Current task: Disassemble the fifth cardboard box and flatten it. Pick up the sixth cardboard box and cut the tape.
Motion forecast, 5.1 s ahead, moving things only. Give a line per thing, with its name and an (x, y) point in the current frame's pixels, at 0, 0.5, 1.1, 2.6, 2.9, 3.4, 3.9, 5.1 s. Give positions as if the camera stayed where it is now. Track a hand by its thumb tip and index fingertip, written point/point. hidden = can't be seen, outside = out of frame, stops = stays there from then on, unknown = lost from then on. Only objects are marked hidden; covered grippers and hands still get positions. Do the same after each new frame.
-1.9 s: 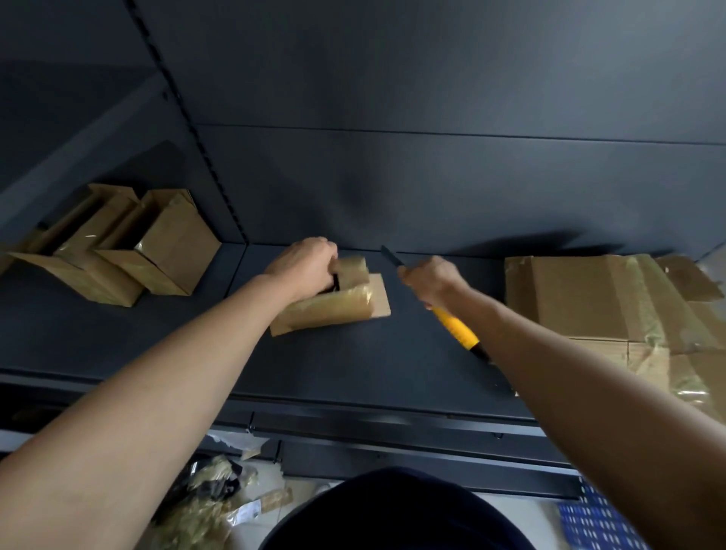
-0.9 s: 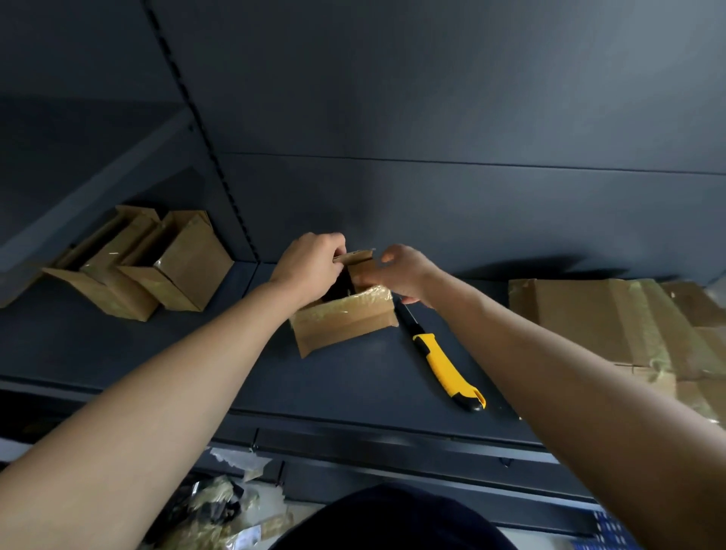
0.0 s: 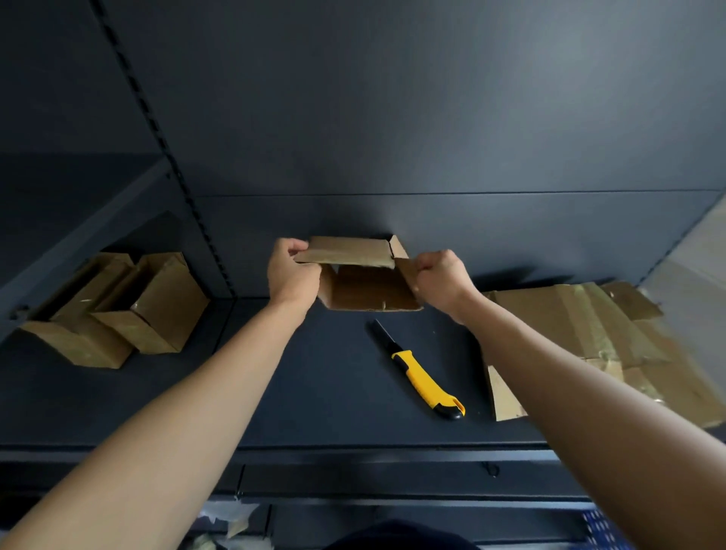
yellow and black utility knife: (422, 379) (422, 379) (422, 379) (422, 379) (422, 379) (422, 379) (422, 379) (447, 389)
small taped cardboard box: (361, 274) (444, 316) (540, 343) hidden hidden hidden hidden (519, 350)
small taped cardboard box: (159, 304) (159, 304) (159, 304) (174, 300) (168, 299) (167, 310) (207, 326) (344, 348)
small open cardboard box: (82, 312) (82, 312) hidden (110, 292) (104, 295) (88, 311) (123, 338) (231, 328)
left hand: (310, 270)/(308, 246) (374, 271)/(382, 247) (493, 345)/(477, 327) (121, 330)/(117, 310) (109, 330)/(120, 324) (107, 344)/(110, 340) (150, 353)/(152, 356) (311, 377)/(310, 369)
right hand: (414, 274)/(402, 279) (457, 290)/(461, 298) (557, 323)/(578, 316) (219, 314)/(227, 293) (207, 322)/(215, 300) (190, 345)/(195, 322) (228, 350)/(226, 334) (413, 367)/(415, 360)

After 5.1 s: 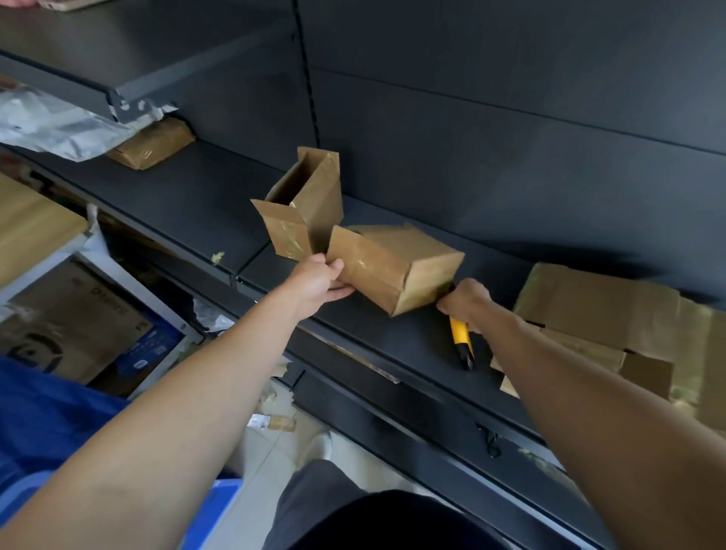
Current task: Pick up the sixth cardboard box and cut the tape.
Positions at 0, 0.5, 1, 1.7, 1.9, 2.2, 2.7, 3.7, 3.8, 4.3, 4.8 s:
yellow and black utility knife: (459, 331) (474, 283) (482, 280) (563, 257) (554, 227) (554, 217) (556, 210) (567, 289) (517, 280) (507, 294) (570, 229)
small taped cardboard box: (397, 268) (403, 255) (408, 248) (407, 248) (408, 246) (409, 247) (414, 249) (422, 251) (424, 249) (420, 261) (432, 257)
left hand: (341, 263)/(346, 259) (351, 264)/(340, 240) (392, 219)/(394, 199) (406, 243)/(417, 210) (406, 243)/(418, 209) (404, 243)/(419, 208) (407, 251)/(424, 214) (412, 229)/(432, 210) (413, 227)/(403, 191) (451, 273)/(428, 217) (434, 275)/(440, 211)
right hand: (445, 305)/(451, 301) (452, 249)/(452, 257) (454, 236)/(463, 250) (462, 233)/(454, 221) (467, 219)/(449, 207) (463, 216)/(447, 212) (471, 224)/(468, 223) (538, 237)/(537, 244) (501, 235)/(500, 239) (485, 244)/(474, 256) (468, 230)/(466, 233)

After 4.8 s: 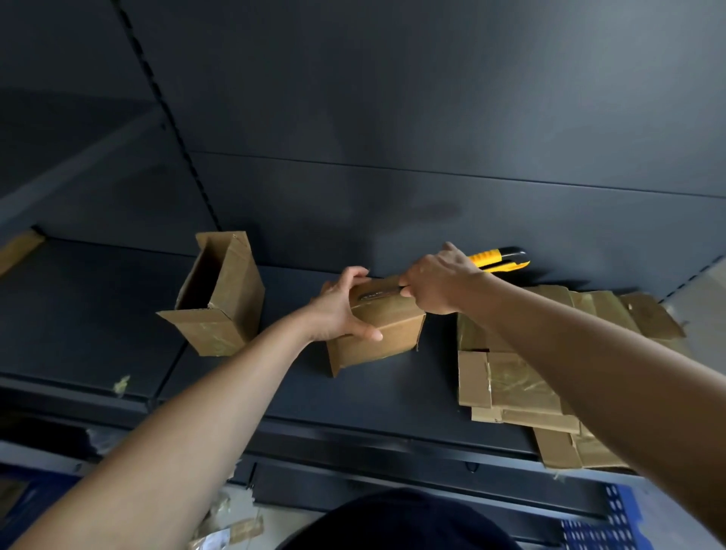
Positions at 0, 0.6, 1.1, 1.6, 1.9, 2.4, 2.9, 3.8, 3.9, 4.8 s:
yellow and black utility knife: (482, 262) (460, 252) (536, 266) (450, 337) (433, 347) (430, 359) (432, 336) (455, 359) (463, 359) (400, 315)
small taped cardboard box: (380, 323) (375, 328) (373, 331) (378, 334) (375, 338) (364, 346) (357, 336) (372, 334) stops
left hand: (386, 338)/(369, 270) (374, 341)/(370, 277) (367, 347)/(373, 295) (350, 330)/(382, 308) (325, 332)/(362, 317) (364, 321)/(320, 296) (345, 310)/(351, 283) (357, 304)/(360, 288) (352, 307)/(361, 287) (364, 303)/(359, 291)
right hand: (403, 286)/(400, 286) (399, 289)/(399, 290) (471, 298)/(468, 301) (391, 304)/(409, 302) (376, 320)/(395, 321) (376, 328)/(389, 340) (389, 304)/(390, 299) (417, 302)/(417, 330) (418, 305)/(424, 338) (419, 321)/(422, 319)

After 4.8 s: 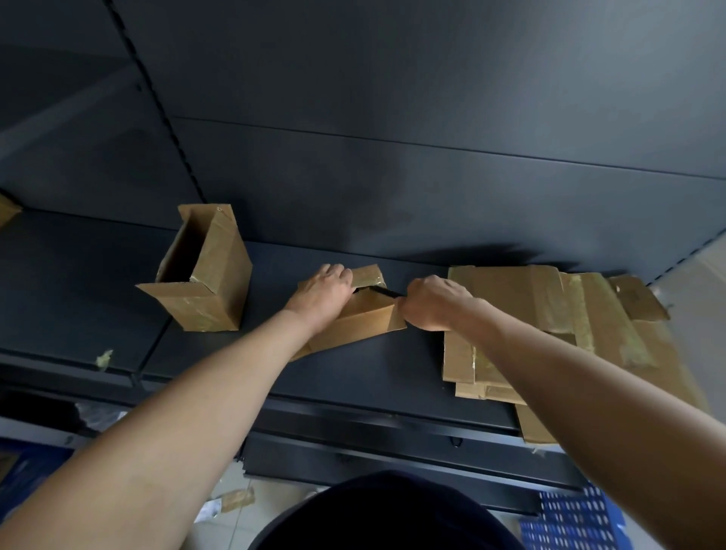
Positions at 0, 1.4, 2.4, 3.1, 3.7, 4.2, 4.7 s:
yellow and black utility knife: (388, 293) (460, 326) (427, 325) (445, 319) (445, 317) (460, 315) (468, 267)
left hand: (352, 280)/(348, 267) (352, 277)/(341, 279) (371, 298)/(353, 283) (365, 299)/(357, 279) (358, 323)/(348, 299) (345, 315)/(340, 298) (342, 312)/(341, 299)
right hand: (407, 298)/(411, 297) (406, 271)/(423, 276) (369, 276)/(376, 286) (383, 287)/(391, 274) (382, 265)/(393, 278) (412, 287)/(420, 312) (399, 285)/(390, 299)

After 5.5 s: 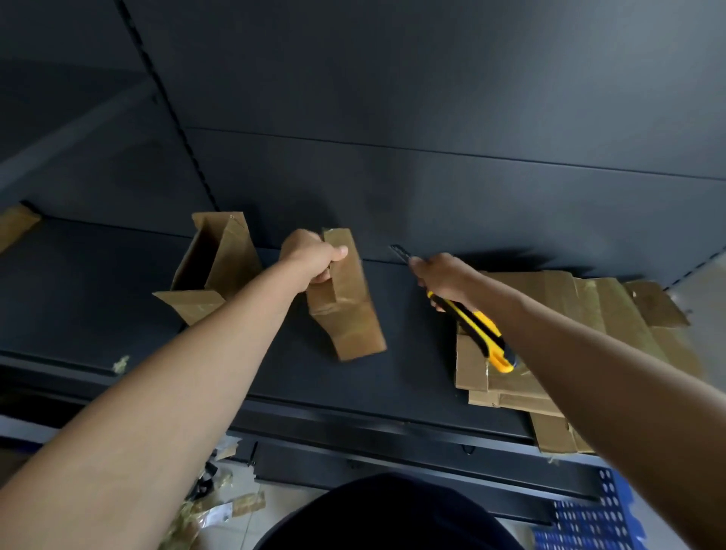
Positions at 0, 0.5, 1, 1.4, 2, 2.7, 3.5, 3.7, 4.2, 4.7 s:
yellow and black utility knife: (470, 321) (449, 337) (455, 349) (480, 345) (439, 318) (398, 292) (423, 319) (426, 320) (467, 307) (434, 296)
small taped cardboard box: (344, 295) (359, 307) (359, 303) (360, 301) (361, 300) (365, 310) (352, 302) (361, 303) (342, 296) (348, 308)
left hand: (346, 249)/(333, 255) (338, 279)/(317, 246) (358, 276)/(360, 259) (350, 265)/(354, 259) (341, 267)/(358, 252) (333, 284)/(352, 267) (340, 264)/(333, 260) (370, 280)/(356, 266) (364, 301)/(352, 278) (343, 304)/(344, 298)
right hand: (411, 260)/(417, 278) (371, 305)/(393, 312) (423, 322)/(426, 321) (422, 294)/(428, 292) (421, 300)/(432, 293) (412, 299)/(422, 299) (376, 288)/(384, 286) (377, 294)/(385, 297) (426, 288)/(421, 304) (414, 285)/(413, 301)

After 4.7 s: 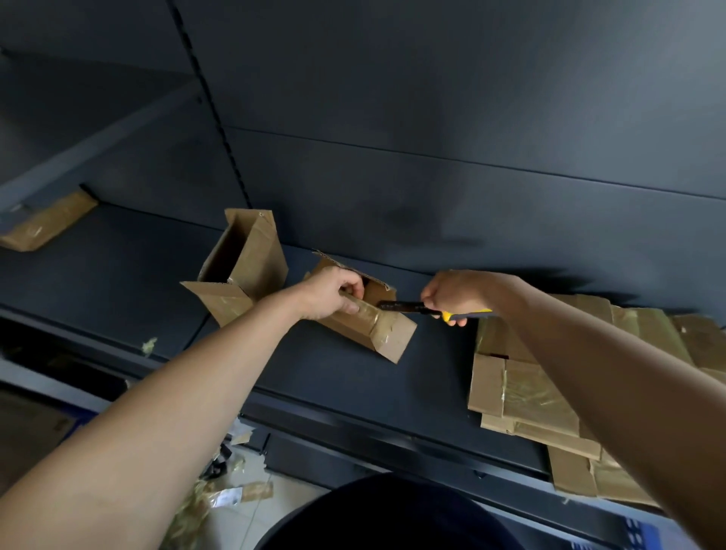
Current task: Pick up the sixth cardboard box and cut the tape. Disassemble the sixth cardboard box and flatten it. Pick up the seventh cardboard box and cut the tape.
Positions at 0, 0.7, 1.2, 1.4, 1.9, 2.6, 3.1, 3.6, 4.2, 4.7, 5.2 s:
yellow and black utility knife: (449, 313) (450, 315) (426, 368) (421, 364) (424, 372) stops
small taped cardboard box: (363, 314) (355, 289) (351, 288) (347, 288) (358, 284) (338, 276) (337, 270) (381, 293) (479, 311) (548, 351) (542, 345)
left hand: (359, 310)/(360, 304) (358, 285)/(360, 281) (350, 287)/(354, 286) (342, 296)/(346, 296) (339, 287)/(351, 287) (326, 282)/(294, 246) (296, 239)/(301, 226) (335, 234)/(347, 237) (438, 271)/(434, 227) (483, 302)/(470, 271) (360, 255)/(365, 245)
right hand: (433, 297)/(431, 314) (440, 297)/(440, 315) (419, 329)/(421, 337) (412, 304)/(423, 323) (346, 273)/(385, 265) (379, 282)/(367, 252) (351, 253)/(375, 260) (407, 279)/(421, 284) (553, 250)/(516, 293) (573, 329)/(603, 334) (456, 270)/(458, 256)

